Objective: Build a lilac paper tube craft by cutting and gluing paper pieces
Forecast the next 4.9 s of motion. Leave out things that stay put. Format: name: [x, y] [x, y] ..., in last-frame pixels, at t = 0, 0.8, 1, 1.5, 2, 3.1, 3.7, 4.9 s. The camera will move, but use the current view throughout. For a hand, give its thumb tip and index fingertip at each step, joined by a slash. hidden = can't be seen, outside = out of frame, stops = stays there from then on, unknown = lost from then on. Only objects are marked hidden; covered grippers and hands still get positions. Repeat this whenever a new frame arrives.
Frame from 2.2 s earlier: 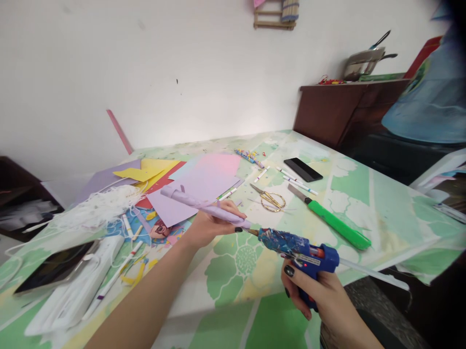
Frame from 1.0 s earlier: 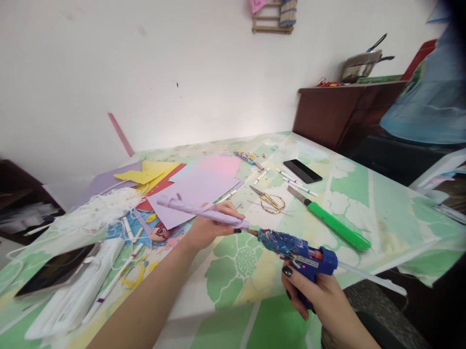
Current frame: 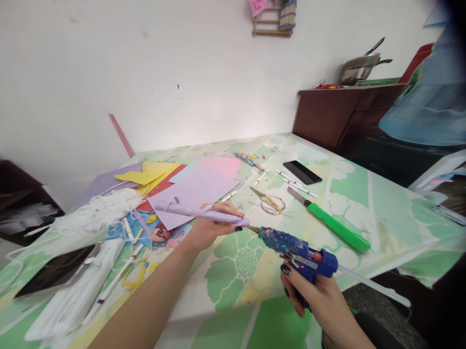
blue hot glue gun: [300, 257] [300, 258] [301, 259] [306, 258] [381, 243] [374, 216] stops
lilac paper tube with dots: [203, 213] [204, 213] [204, 212] [205, 211] [203, 196] [204, 202] [204, 203] [205, 206]
left hand: [240, 227]/[243, 219] [240, 226]/[242, 217] [241, 226]/[243, 216] [240, 226]/[242, 216] [237, 218]/[236, 210] [238, 219]/[239, 212] stops
right hand: [283, 265]/[294, 299] [280, 265]/[289, 287] [282, 266]/[287, 281] [286, 264]/[287, 281] [341, 237]/[350, 239] [246, 224]/[253, 205] [250, 225]/[254, 207] [253, 228]/[243, 220]

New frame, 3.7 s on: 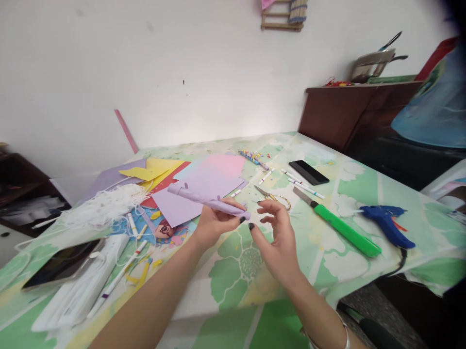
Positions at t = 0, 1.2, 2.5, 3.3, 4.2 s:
lilac paper tube with dots: [209, 202] [211, 204] [237, 181] [243, 181] [242, 180]
left hand: [245, 219]/[245, 211] [246, 219]/[244, 213] [240, 209]/[230, 198] [243, 214]/[240, 208] [239, 208]/[237, 206]
right hand: [256, 225]/[261, 207] [259, 229]/[249, 220] [237, 190]/[233, 186] [245, 189]/[242, 184] [244, 189]/[239, 182]

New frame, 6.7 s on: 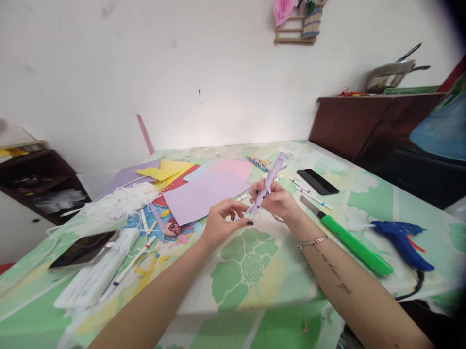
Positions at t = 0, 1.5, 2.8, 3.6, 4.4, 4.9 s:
lilac paper tube with dots: [267, 183] [255, 185] [253, 183] [243, 186] [239, 187] [244, 188]
left hand: [254, 221]/[248, 211] [245, 216]/[246, 215] [245, 216]/[242, 207] [246, 209]/[241, 204] [242, 207]/[240, 203] [245, 210]/[241, 203]
right hand: [268, 197]/[262, 190] [255, 196]/[251, 193] [252, 194]/[248, 189] [250, 184]/[245, 188] [243, 195]/[245, 188] [249, 187]/[246, 186]

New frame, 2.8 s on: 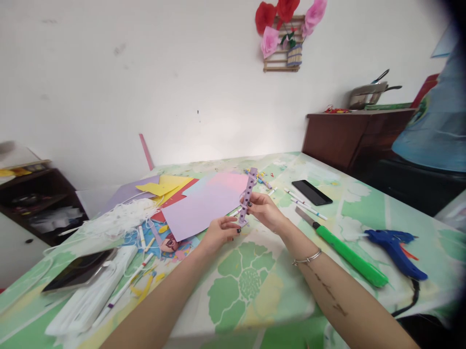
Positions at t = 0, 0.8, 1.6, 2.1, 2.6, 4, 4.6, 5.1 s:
lilac paper tube with dots: [248, 197] [238, 200] [235, 201] [239, 202] [241, 205] [247, 201] stops
left hand: [241, 229]/[238, 220] [241, 222]/[237, 218] [238, 220]/[236, 216] [241, 223]/[237, 216] [240, 226]/[241, 221] [238, 222]/[234, 211] stops
right hand: [247, 207]/[243, 202] [245, 197]/[240, 201] [239, 209]/[241, 202] [244, 200]/[241, 199] [247, 198]/[244, 196] [248, 203]/[244, 186] [247, 207]/[242, 190] [247, 202]/[245, 188]

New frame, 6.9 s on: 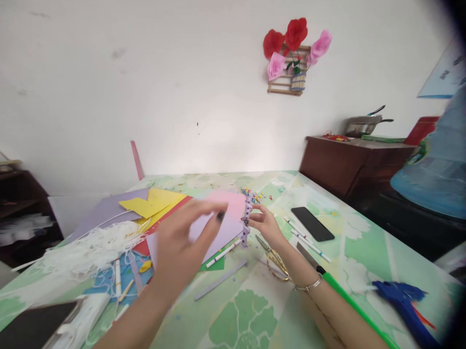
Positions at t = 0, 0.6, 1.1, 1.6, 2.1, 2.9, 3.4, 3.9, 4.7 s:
lilac paper tube with dots: [247, 220] [243, 233] [252, 216] [256, 198] [252, 198] [230, 214] stops
lilac paper sheet: [211, 236] [211, 236] [211, 236] [211, 236] [211, 236] [189, 246] [195, 261] [167, 240] hidden
left hand: [223, 207]/[221, 200] [243, 205]/[241, 206] [225, 198]/[226, 200] [174, 229]/[167, 225] [174, 230]/[167, 229] [171, 232]/[166, 229] [171, 240]/[164, 240] [136, 216]/[126, 216] [101, 215]/[90, 217]
right hand: [245, 221]/[250, 209] [241, 229]/[250, 220] [249, 214]/[256, 207] [257, 194]/[257, 192] [255, 195]/[255, 192] [275, 217]/[267, 215] [275, 249]/[269, 248] [272, 259]/[269, 253] [261, 262]/[257, 242]

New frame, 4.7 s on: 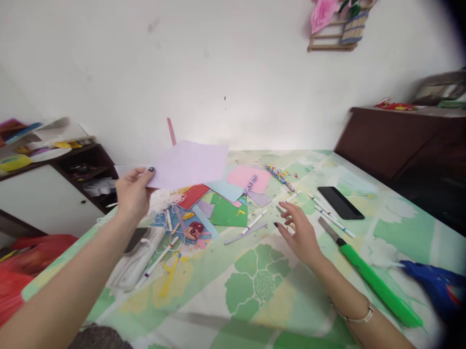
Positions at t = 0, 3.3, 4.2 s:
lilac paper sheet: [189, 165] hidden [278, 250]
narrow lilac paper strip: [245, 235] [243, 219] hidden
left hand: [158, 171]/[151, 173] [239, 229]/[234, 229] [209, 196]/[211, 193]

